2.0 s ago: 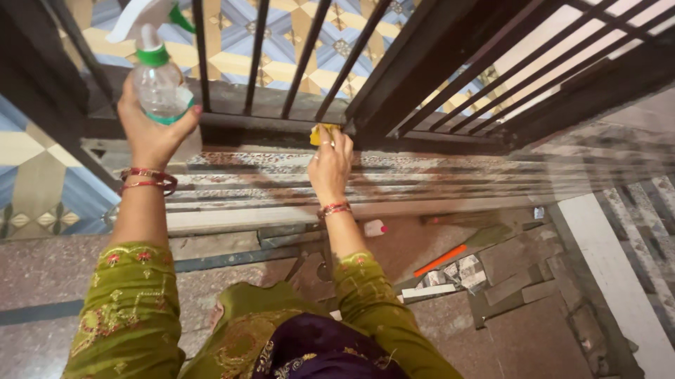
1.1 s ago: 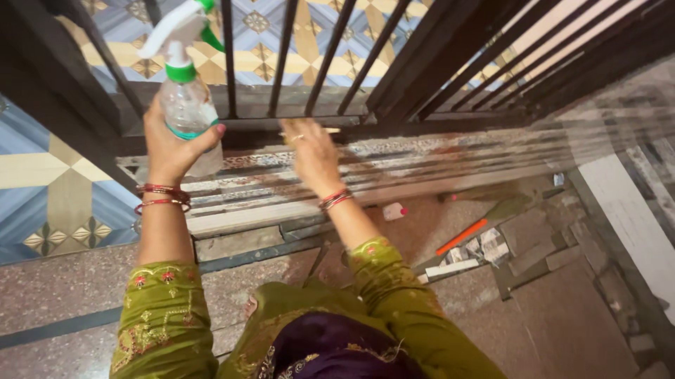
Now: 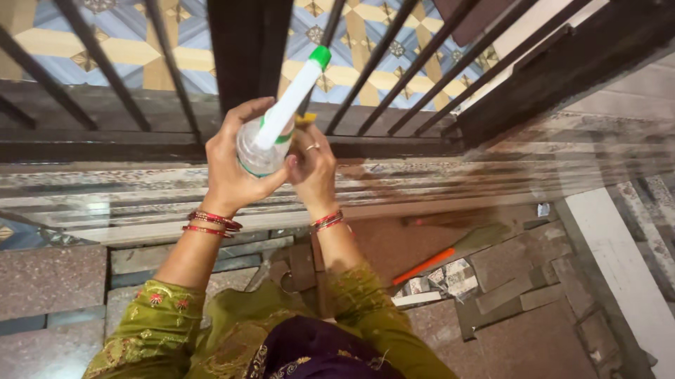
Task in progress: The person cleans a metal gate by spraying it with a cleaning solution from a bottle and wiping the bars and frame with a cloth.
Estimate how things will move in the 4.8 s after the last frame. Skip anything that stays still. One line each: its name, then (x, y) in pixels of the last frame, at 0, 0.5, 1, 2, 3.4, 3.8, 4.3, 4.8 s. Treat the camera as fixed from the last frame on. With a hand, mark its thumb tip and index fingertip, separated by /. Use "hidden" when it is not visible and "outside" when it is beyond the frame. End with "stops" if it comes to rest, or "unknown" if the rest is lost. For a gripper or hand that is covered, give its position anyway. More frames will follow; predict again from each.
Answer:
clear spray bottle with white and green trigger: (267, 139) (322, 103) (323, 114) stops
yellow cloth: (306, 121) (360, 92) (388, 108) (443, 86) (498, 108) (466, 115) (518, 105) (470, 136)
left hand: (294, 154)/(261, 98) (340, 127)/(306, 66) (340, 132)/(311, 81) (332, 135)/(301, 77) (342, 133)/(315, 87) stops
right hand: (290, 148)/(292, 127) (350, 121)/(358, 94) (378, 126)/(387, 105) (425, 100)/(452, 85) (486, 111)/(504, 104) (461, 116)/(475, 108) (504, 108)/(523, 104) (469, 137)/(480, 128)

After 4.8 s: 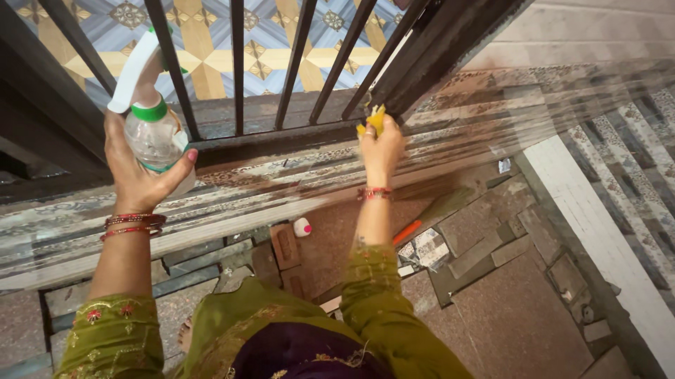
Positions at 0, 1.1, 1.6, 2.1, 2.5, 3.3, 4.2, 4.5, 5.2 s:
yellow cloth: (373, 121) (342, 134) (208, 155) (219, 90) (226, 145) (266, 130) (363, 95) (357, 88) (390, 84)
left hand: (194, 149)/(132, 102) (196, 147)/(133, 98) (192, 148)/(124, 101) (179, 156)/(120, 97) (173, 162)/(117, 98) (174, 159)/(113, 95) (184, 156)/(124, 97) (185, 153)/(124, 100) (190, 153)/(122, 103)
right hand: (372, 123)/(382, 111) (343, 146)/(346, 123) (230, 166)/(212, 140) (222, 119)/(221, 89) (233, 154)/(225, 133) (285, 147)/(271, 120) (353, 115)/(359, 99) (350, 103)/(358, 89) (378, 95)/(389, 84)

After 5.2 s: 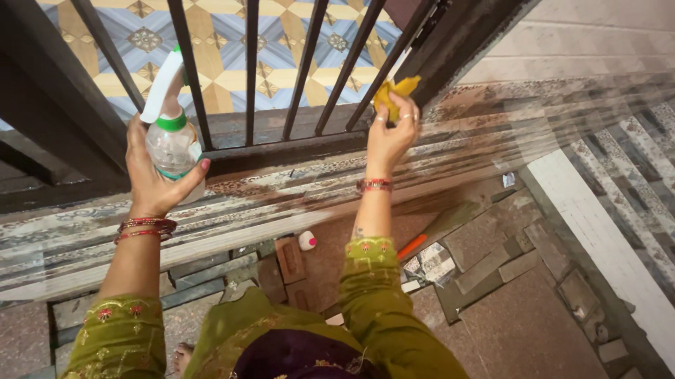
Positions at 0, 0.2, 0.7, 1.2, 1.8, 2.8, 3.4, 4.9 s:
clear spray bottle with white and green trigger: (173, 139) (174, 138) (173, 140) (168, 138) (153, 141) (106, 172) (114, 163) (154, 133)
yellow cloth: (393, 96) (376, 119) (340, 105) (277, 115) (217, 143) (140, 105) (162, 127) (246, 147)
left hand: (207, 159)/(148, 113) (207, 158)/(146, 111) (204, 160)/(146, 110) (193, 162)/(141, 107) (175, 171)/(121, 108) (148, 196)/(90, 131) (157, 178)/(88, 123) (190, 155)/(132, 104)
right hand: (383, 106)/(393, 96) (369, 125)/(378, 117) (335, 116)/(349, 98) (270, 133)/(283, 109) (208, 153)/(223, 133) (131, 144)/(115, 122) (173, 159)/(165, 134) (261, 162)/(253, 145)

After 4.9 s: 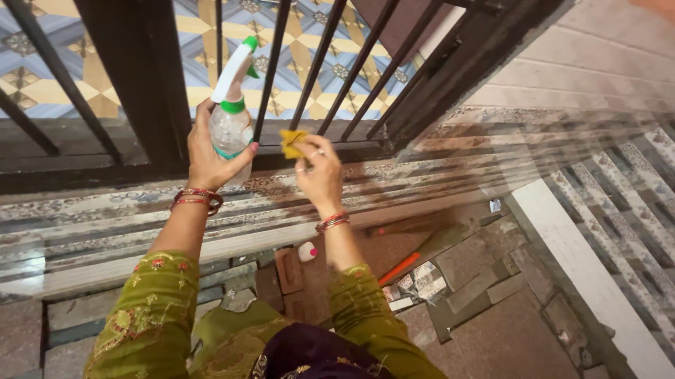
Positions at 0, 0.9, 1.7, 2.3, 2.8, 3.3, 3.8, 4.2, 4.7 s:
yellow cloth: (293, 142) (356, 116) (393, 118) (377, 133) (421, 108) (393, 132) (376, 136) (367, 100) (358, 126)
right hand: (304, 156)/(300, 141) (356, 132)/(359, 116) (384, 129)/(396, 113) (373, 138)/(385, 127) (412, 107)/(425, 102) (389, 134)/(397, 128) (369, 138)/(383, 128) (359, 113)/(374, 101) (347, 131)/(365, 119)

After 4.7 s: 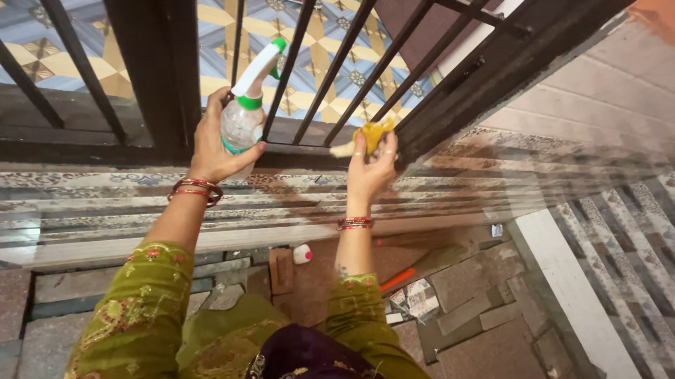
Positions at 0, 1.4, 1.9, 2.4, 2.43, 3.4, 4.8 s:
clear spray bottle with white and green trigger: (244, 118) (235, 119) (221, 127) (132, 141) (117, 138) (11, 129) (155, 104)
yellow cloth: (371, 134) (290, 138) (261, 117) (233, 76) (228, 74) (51, 65) (43, 59)
left hand: (261, 142)/(230, 90) (251, 145)/(219, 87) (236, 162)/(214, 91) (171, 159)/(112, 98) (160, 154)/(85, 89) (72, 154)/outside (55, 83)/outside
right hand: (359, 137)/(379, 127) (287, 144)/(300, 131) (256, 137)/(254, 121) (228, 107)/(224, 76) (227, 106)/(220, 73) (69, 103)/(54, 74) (134, 149)/(163, 83)

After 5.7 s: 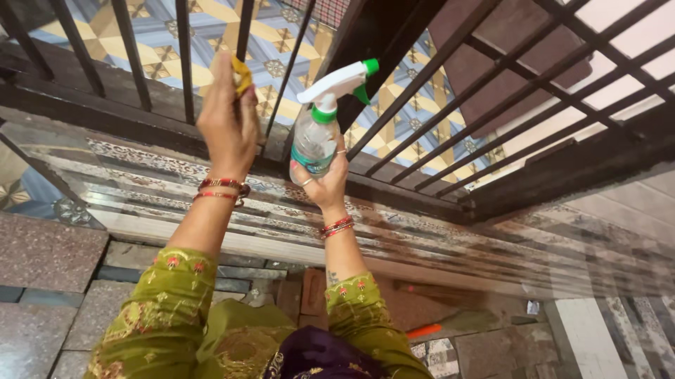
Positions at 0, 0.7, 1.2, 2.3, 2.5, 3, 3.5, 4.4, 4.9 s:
clear spray bottle with white and green trigger: (316, 135) (313, 132) (313, 133) (311, 138) (309, 137) (231, 112) (216, 95) stops
yellow cloth: (241, 75) (183, 102) (184, 88) (136, 73) (139, 78) (139, 84) (15, 35) outside (6, 48)
left hand: (243, 89)/(220, 54) (191, 109)/(167, 79) (194, 99)/(170, 64) (152, 76)/(127, 57) (155, 81)/(133, 65) (150, 95)/(133, 76) (33, 51)/outside outside (19, 64)/outside
right hand: (294, 162)/(323, 122) (291, 162)/(321, 125) (288, 160)/(322, 123) (291, 160)/(318, 126) (287, 159)/(316, 125) (197, 141)/(245, 95) (182, 116)/(222, 91) (185, 117)/(224, 98) (178, 116)/(220, 94)

